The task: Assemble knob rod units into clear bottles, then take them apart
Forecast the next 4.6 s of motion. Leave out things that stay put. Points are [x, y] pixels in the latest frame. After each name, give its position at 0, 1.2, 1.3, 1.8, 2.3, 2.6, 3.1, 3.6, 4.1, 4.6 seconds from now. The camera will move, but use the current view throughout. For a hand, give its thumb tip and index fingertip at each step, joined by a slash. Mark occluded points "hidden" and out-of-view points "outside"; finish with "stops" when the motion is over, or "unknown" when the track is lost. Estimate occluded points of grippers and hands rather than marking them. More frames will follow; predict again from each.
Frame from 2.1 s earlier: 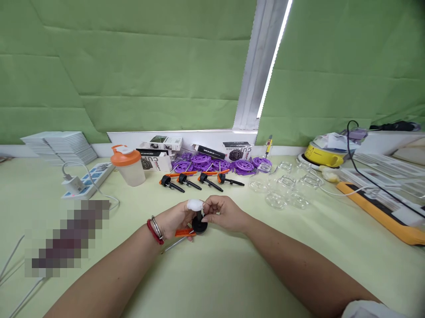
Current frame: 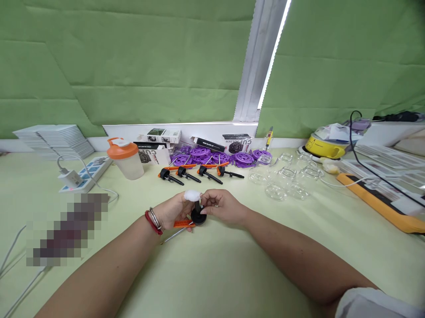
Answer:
black and orange knob rod unit: [197, 216] [197, 216] [197, 216] [197, 216] [197, 215] [197, 215] [197, 215] [197, 215] [197, 215] [199, 200]
left hand: [201, 197]/[209, 203] [201, 199]/[206, 204] [201, 198]/[205, 204] [202, 197]/[208, 208] [202, 198]/[210, 205] [202, 197]/[209, 204] [203, 197]/[210, 207] [204, 196]/[210, 206] [204, 196]/[209, 207] [191, 180]/[207, 184]
right hand: [199, 214]/[204, 207] [202, 211]/[204, 209] [203, 210]/[204, 209] [208, 205]/[204, 212] [209, 206]/[204, 211] [208, 208]/[203, 212] [209, 206]/[203, 213] [208, 205]/[202, 211] [208, 204]/[203, 211] [207, 187]/[208, 203]

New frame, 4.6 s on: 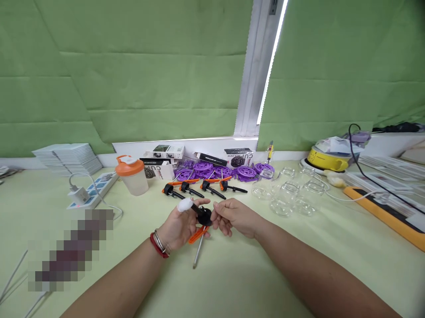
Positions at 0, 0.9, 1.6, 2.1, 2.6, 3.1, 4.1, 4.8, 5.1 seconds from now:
black and orange knob rod unit: [203, 217] [196, 209] [168, 199] [154, 194] [155, 193] [155, 193] [155, 193] [153, 199] [148, 208]
black and orange knob rod unit: [169, 190] [169, 190] [169, 190] [169, 190] [169, 190] [171, 195] [172, 194] [171, 201] [168, 207]
black and orange knob rod unit: [187, 187] [187, 187] [187, 187] [187, 187] [187, 187] [187, 187] [187, 186] [186, 193] [185, 199]
black and orange knob rod unit: [207, 185] [207, 185] [207, 185] [207, 185] [207, 185] [207, 185] [206, 189] [205, 195] [205, 203]
black and orange knob rod unit: [226, 186] [226, 186] [226, 186] [226, 186] [226, 186] [229, 185] [228, 188] [228, 194] [230, 200]
left hand: [195, 198]/[211, 200] [208, 210]/[203, 203] unknown
right hand: [211, 204]/[212, 221] [211, 221]/[208, 217] [170, 205]/[168, 200] [168, 208]/[169, 195] [175, 208]/[174, 192] [211, 198]/[212, 179] [203, 195]/[205, 181] [203, 201]/[205, 187] [203, 209]/[204, 194]

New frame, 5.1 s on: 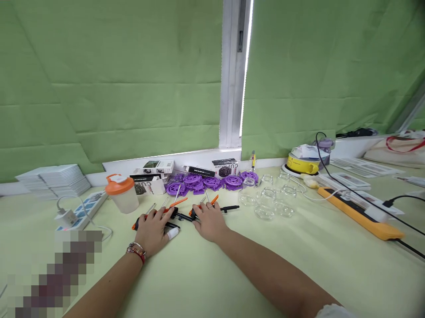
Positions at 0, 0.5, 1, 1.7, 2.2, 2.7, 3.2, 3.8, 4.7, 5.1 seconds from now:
black and orange knob rod unit: [139, 224] [137, 232] [137, 238] [136, 235] [139, 235] hidden hidden hidden [142, 239] [142, 239]
black and orange knob rod unit: [159, 222] [159, 230] [161, 237] [159, 233] [159, 234] [158, 235] [162, 238] [165, 234] [157, 236] [157, 236]
black and orange knob rod unit: [175, 213] [175, 219] [174, 226] [179, 219] [174, 230] stops
black and orange knob rod unit: [195, 215] [193, 224] [193, 232] [193, 229] [194, 228] [195, 225] [186, 230] [185, 230] [191, 231] [194, 239]
black and orange knob rod unit: [217, 209] [218, 216] [219, 223] [219, 221] [219, 222] [218, 226] [209, 228] [207, 226] [205, 228] [203, 222]
clear bottle: [264, 212] [264, 212] [264, 212] [264, 212] [264, 212] [264, 212] [264, 212] [264, 212] [262, 201] [251, 201]
left hand: [177, 227]/[174, 208] [176, 236]/[174, 215] [176, 246]/[176, 222] [165, 236]/[173, 216] [180, 232]/[179, 224] [170, 226]/[169, 211] [175, 229]/[172, 216] [172, 226]/[168, 213] [208, 235]/[209, 222] [205, 229]/[206, 214]
right hand: [194, 221]/[194, 206] [192, 233]/[192, 215] [193, 244]/[192, 223] [191, 242]/[192, 219] [188, 239]/[192, 215] [194, 237]/[197, 214] [186, 242]/[189, 221] [200, 222]/[203, 201] [254, 208]/[271, 193] [248, 212]/[258, 194]

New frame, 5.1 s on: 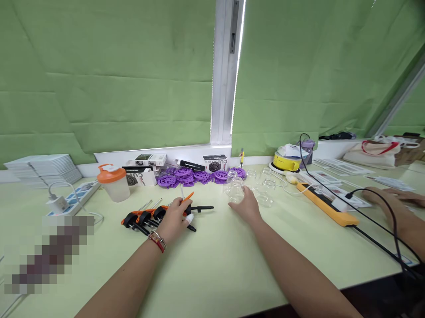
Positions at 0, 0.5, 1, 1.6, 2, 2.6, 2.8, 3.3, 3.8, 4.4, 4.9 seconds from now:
black and orange knob rod unit: [189, 209] [170, 208] [176, 211] [180, 216] stops
clear bottle: [235, 193] [214, 203] [202, 211] [202, 215] [203, 215] [202, 215] [203, 216] [203, 214] stops
left hand: [190, 215]/[192, 202] [178, 214]/[174, 201] [182, 220]/[181, 203] [183, 218]/[187, 207] [184, 219]/[187, 207] [184, 220]/[188, 207] [185, 220]/[188, 208] [183, 218]/[185, 206] stops
right hand: [231, 202]/[241, 186] [227, 210]/[217, 193] [215, 218]/[207, 203] [212, 222]/[203, 206] [211, 226]/[206, 202] [210, 219]/[211, 201] [212, 210]/[211, 202] [213, 228]/[211, 197] [214, 219]/[212, 198] [216, 207]/[210, 196] [214, 211]/[211, 198]

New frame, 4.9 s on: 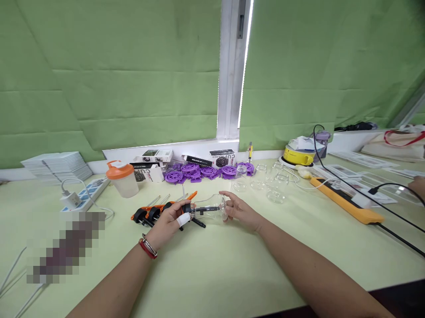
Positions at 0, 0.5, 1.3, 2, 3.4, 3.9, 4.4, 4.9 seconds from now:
right hand: [225, 207]/[220, 194] [224, 214]/[217, 195] [224, 214]/[220, 193] [224, 216]/[220, 192] [223, 208]/[218, 197] [224, 210]/[218, 195] [224, 216]/[219, 191] [224, 209]/[217, 195]

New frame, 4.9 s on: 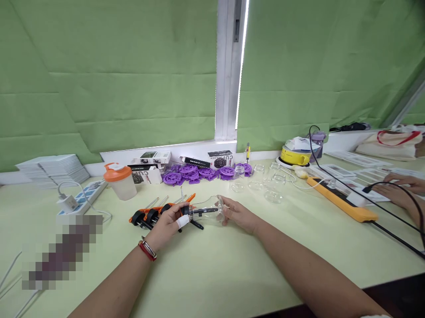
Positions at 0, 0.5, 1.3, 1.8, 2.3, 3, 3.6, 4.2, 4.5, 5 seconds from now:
right hand: [222, 209]/[215, 196] [223, 207]/[216, 199] [223, 214]/[218, 193] [222, 212]/[216, 196] [222, 211]/[216, 196] [221, 215]/[217, 193] [223, 213]/[217, 193] [222, 210]/[216, 196] [221, 210]/[216, 197] [215, 228]/[212, 197]

